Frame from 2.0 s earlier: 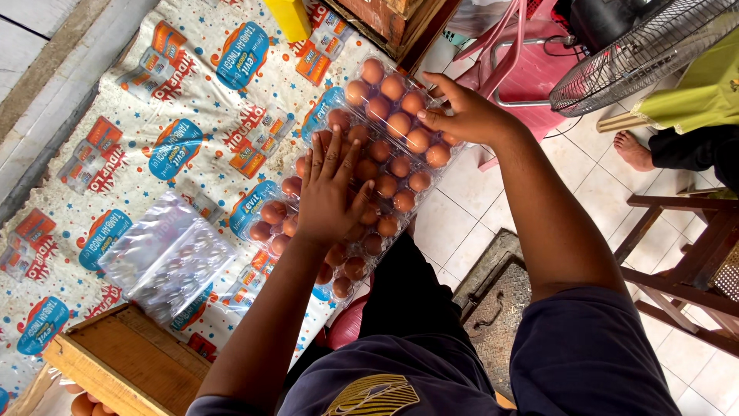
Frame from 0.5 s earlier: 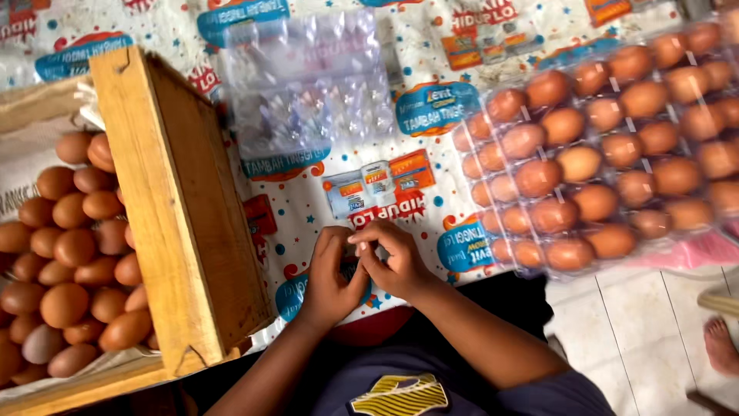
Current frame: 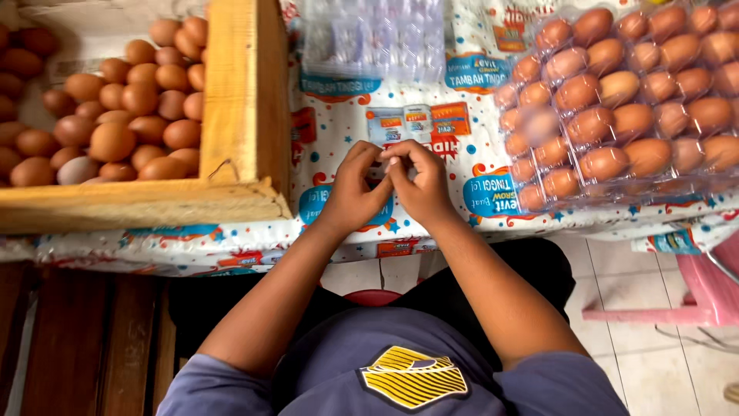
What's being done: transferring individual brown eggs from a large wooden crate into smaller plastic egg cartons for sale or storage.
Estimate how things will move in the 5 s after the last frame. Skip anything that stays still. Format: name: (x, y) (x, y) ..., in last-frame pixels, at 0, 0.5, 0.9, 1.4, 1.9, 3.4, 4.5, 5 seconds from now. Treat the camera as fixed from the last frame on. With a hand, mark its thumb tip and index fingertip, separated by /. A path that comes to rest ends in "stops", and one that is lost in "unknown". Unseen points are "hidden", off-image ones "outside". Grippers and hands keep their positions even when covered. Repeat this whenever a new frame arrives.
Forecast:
clear plastic egg carton: (374, 35) (374, 35) (380, 38) (375, 45) (371, 44) (396, 142) (382, 133) (383, 109)
left hand: (393, 168)/(390, 169) (355, 114)/(348, 86) (357, 110)/(331, 71) (359, 108)/(321, 74) (357, 109)/(335, 81) (350, 164)/(334, 134) (328, 168)/(330, 139) (340, 182)/(345, 160)
right hand: (394, 157)/(381, 156) (381, 80)/(377, 62) (382, 82)/(379, 73) (383, 81)/(376, 78) (411, 52)/(397, 42) (461, 103)/(469, 88) (437, 100)/(441, 85) (447, 85)/(471, 51)

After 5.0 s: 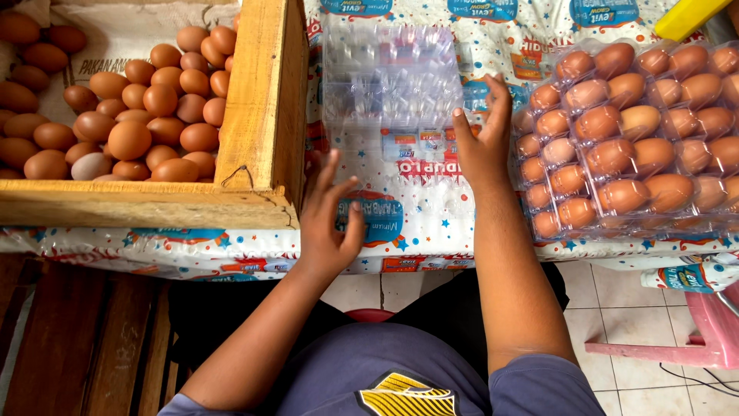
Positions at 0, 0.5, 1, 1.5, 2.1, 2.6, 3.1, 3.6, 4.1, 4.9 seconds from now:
brown egg: hidden hidden hidden hidden (121, 32) (413, 137) (338, 160) (343, 167) stops
left hand: (350, 198)/(358, 176) (145, 158)/(166, 155) (149, 153)/(130, 122) (126, 142)/(131, 125) (33, 72)/outside (348, 249)/(353, 238) (363, 217)/(348, 195) (364, 218)/(351, 196) (366, 218)/(351, 199) (344, 244)/(346, 222)
right hand: (462, 109)/(488, 77) (395, 100)/(396, 90) (140, 119)/(156, 112) (141, 119)/(145, 109) (84, 28)/(109, 28) (412, 134)/(404, 107) (324, 179)/(324, 150) (344, 180)/(335, 158) (348, 185)/(342, 158) (358, 138)/(343, 122)

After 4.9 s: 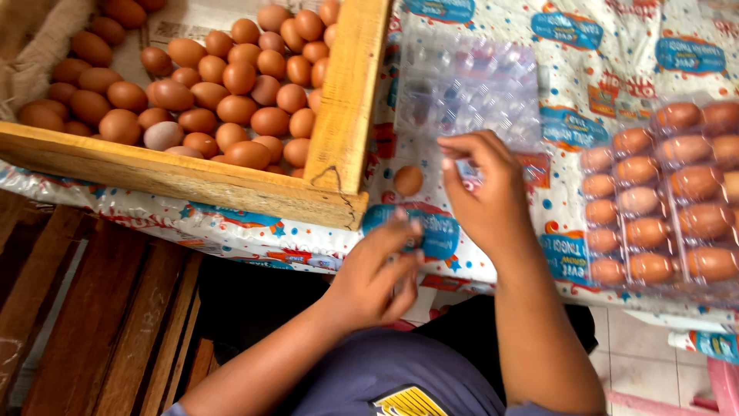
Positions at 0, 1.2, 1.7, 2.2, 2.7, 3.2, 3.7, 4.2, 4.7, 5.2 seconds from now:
brown egg: hidden hidden (416, 64) (468, 171) (434, 185) stops
left hand: (412, 266)/(422, 246) (166, 49)/(175, 67) (179, 53)/(188, 54) (418, 257)/(432, 251) (427, 207)/(415, 167) (427, 209)/(415, 169) (326, 241)/(334, 225) (205, 82)/(195, 100) (203, 80)/(201, 114) (187, 68)/(196, 108)
right hand: (445, 161)/(435, 142) (238, 145)/(237, 147) (436, 62)/(386, 28) (470, 186)/(475, 151) (442, 197)/(435, 177) (437, 191)/(433, 169) (451, 151)/(444, 144) (231, 73)/(235, 74) (264, 114)/(270, 116) (231, 87)/(220, 76)

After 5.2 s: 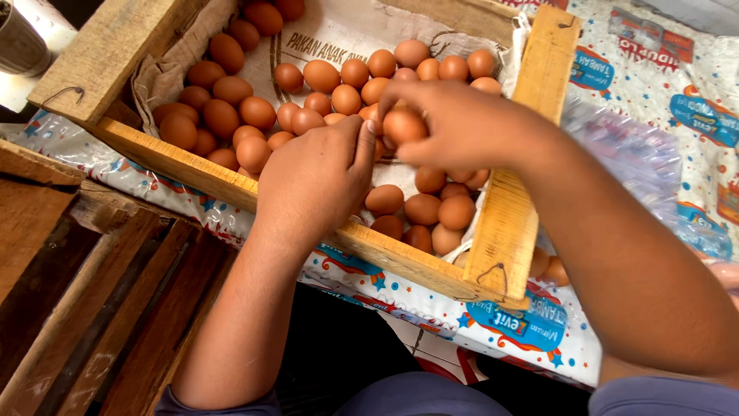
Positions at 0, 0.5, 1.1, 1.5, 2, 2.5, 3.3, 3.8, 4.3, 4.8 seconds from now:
clear plastic egg carton: (600, 243) (600, 243) (600, 243) (590, 266) stops
brown egg: (404, 126) (657, 211) (620, 287) (597, 285) stops
brown egg: hidden hidden hidden hidden hidden hidden hidden (483, 74) (674, 323) (537, 302)
left hand: (371, 127)/(358, 161) (393, 138)/(362, 157) (659, 402)/(651, 398) (576, 313)/(582, 288) (577, 311)/(573, 272) (602, 397)/(628, 387) (392, 176)/(369, 179) (398, 175)/(373, 187) (480, 227)/(458, 234) (529, 333)/(544, 327)
right hand: (405, 151)/(388, 130) outside/(665, 169) (633, 317)/(641, 281) (615, 312)/(617, 278) (620, 319)/(630, 279) (655, 324)/(656, 305) (369, 92)/(385, 126) (471, 114)/(460, 71) (680, 344)/(698, 311) (542, 326)/(543, 311)

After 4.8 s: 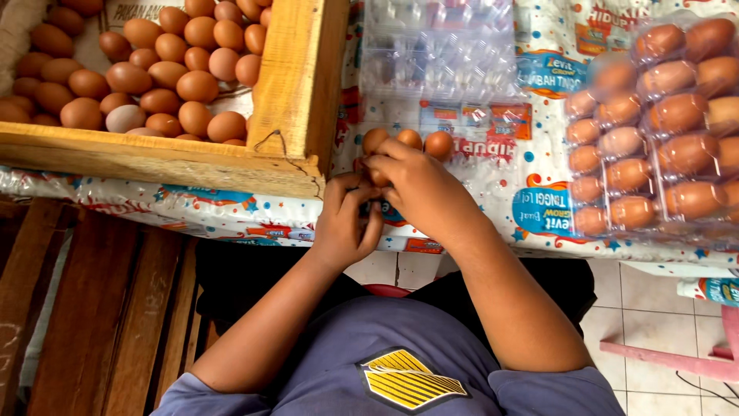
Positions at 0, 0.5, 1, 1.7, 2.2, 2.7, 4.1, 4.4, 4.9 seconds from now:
light brown egg: hidden hidden hidden hidden hidden (178, 24) (474, 147) stops
left hand: (374, 202)/(376, 189) (375, 195)/(379, 181) (246, 161)/(256, 149) (144, 61)/(138, 35) (135, 57)/(138, 35) (109, 27)/(99, 26) (400, 168)/(407, 158) (406, 179)/(400, 144) (115, 33)/(120, 40)
right hand: (382, 192)/(372, 176) (382, 184)/(371, 164) (366, 154)/(353, 142) (220, 98)/(217, 95) (225, 120)/(215, 117) (150, 4)/(145, 15) (475, 162)/(486, 135) (479, 160)/(492, 129) (322, 82)/(326, 80)

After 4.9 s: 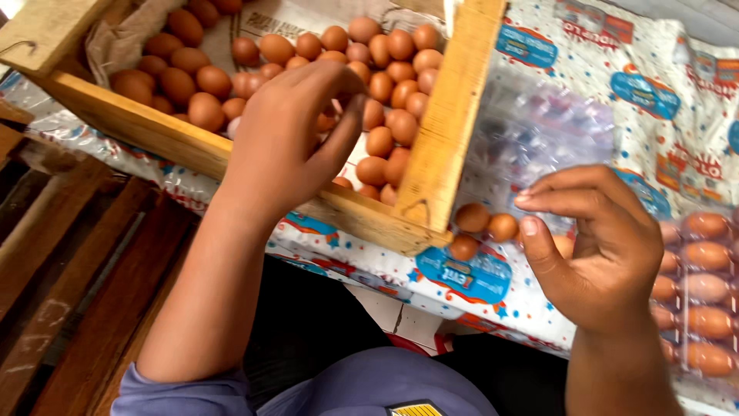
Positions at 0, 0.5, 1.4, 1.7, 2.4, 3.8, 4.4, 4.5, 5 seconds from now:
brown egg: hidden hidden (463, 97) (577, 200) (494, 256) stops
left hand: (356, 104)/(354, 109) (335, 123)/(329, 130) (331, 113)/(323, 127) (337, 115)/(345, 114) (481, 269)/(499, 271) (477, 262)/(494, 254) (413, 191)/(416, 189) (351, 95)/(352, 100) (326, 95)/(317, 111)
right hand: (531, 203)/(531, 201) (378, 176)/(383, 160) (491, 71)/(433, 89) (605, 217)/(584, 183) (491, 274)/(506, 244) (515, 264)/(521, 250) (592, 266)/(582, 261) (591, 232)/(578, 229) (360, 140)/(372, 148)

